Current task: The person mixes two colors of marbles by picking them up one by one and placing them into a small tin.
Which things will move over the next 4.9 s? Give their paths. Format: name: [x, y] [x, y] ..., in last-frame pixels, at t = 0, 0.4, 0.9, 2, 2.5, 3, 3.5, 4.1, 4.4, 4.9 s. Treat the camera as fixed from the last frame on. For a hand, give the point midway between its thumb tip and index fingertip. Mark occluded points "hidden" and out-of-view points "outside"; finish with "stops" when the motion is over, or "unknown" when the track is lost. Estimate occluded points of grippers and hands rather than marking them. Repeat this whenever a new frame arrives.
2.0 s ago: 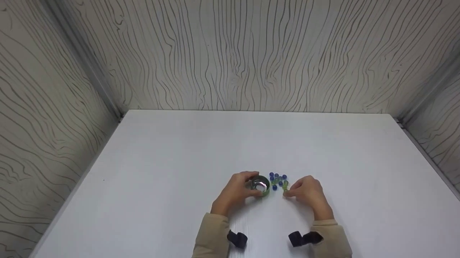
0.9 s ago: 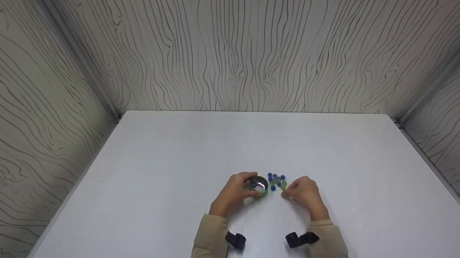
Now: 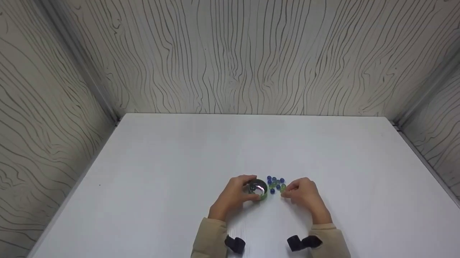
green marble: [282, 193] [280, 191] [279, 188] [274, 184] [271, 184] [271, 183] [268, 184] [265, 185] hidden hidden
right hand: [289, 200] [287, 198] [286, 195] [281, 191] [278, 190] [276, 190] [273, 191] [270, 193] [270, 193] [277, 190]

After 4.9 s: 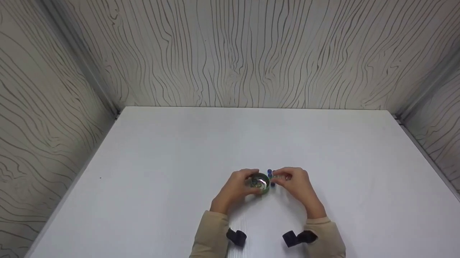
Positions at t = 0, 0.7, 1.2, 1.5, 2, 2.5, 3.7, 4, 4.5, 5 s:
right hand: [278, 183] [290, 177] stops

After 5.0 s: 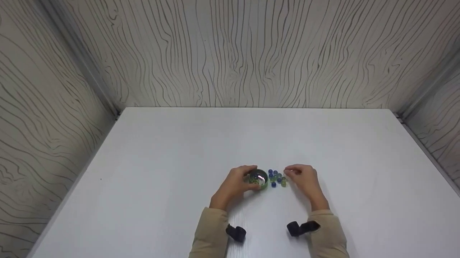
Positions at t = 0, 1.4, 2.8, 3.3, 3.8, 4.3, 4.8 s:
blue marble: [285, 171] [281, 166] [275, 168] [271, 170] [268, 171] [267, 172] [265, 174]
right hand: [292, 177] [287, 172] [281, 174] [277, 177] [274, 178] [271, 180] [270, 181]

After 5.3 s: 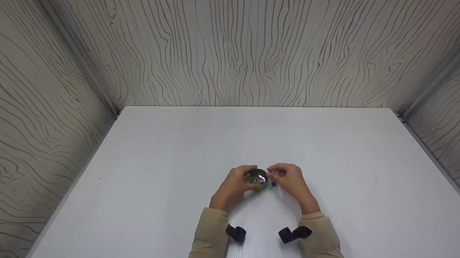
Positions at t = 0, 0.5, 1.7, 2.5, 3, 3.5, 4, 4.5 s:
right hand: [273, 179] [280, 176] [280, 189] stops

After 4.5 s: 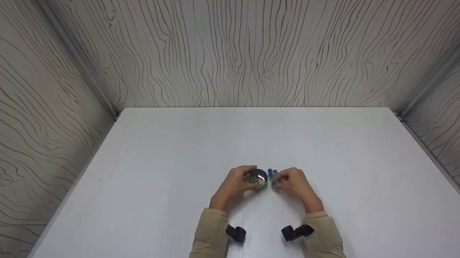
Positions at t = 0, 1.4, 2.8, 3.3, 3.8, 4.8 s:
blue marble: [274, 185] [273, 184] [274, 179] [271, 175] [267, 175] [266, 176]
right hand: [279, 191] [279, 191] [278, 184] [277, 182] [273, 182] [270, 183]

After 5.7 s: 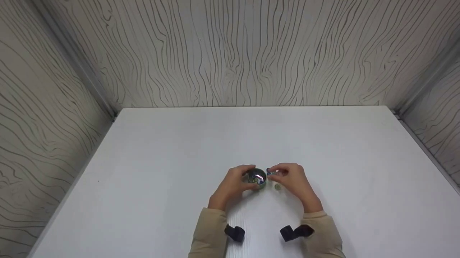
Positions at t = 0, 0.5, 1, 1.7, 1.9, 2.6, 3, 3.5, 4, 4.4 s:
green marble: [277, 187] [277, 187] [277, 187] [277, 187] [277, 187] [277, 187] [277, 186] [275, 183] [274, 180] [273, 179]
right hand: [274, 180] [276, 180] [280, 184] [281, 191] [281, 192] [282, 194] [282, 193] [280, 189] [279, 187] [278, 185]

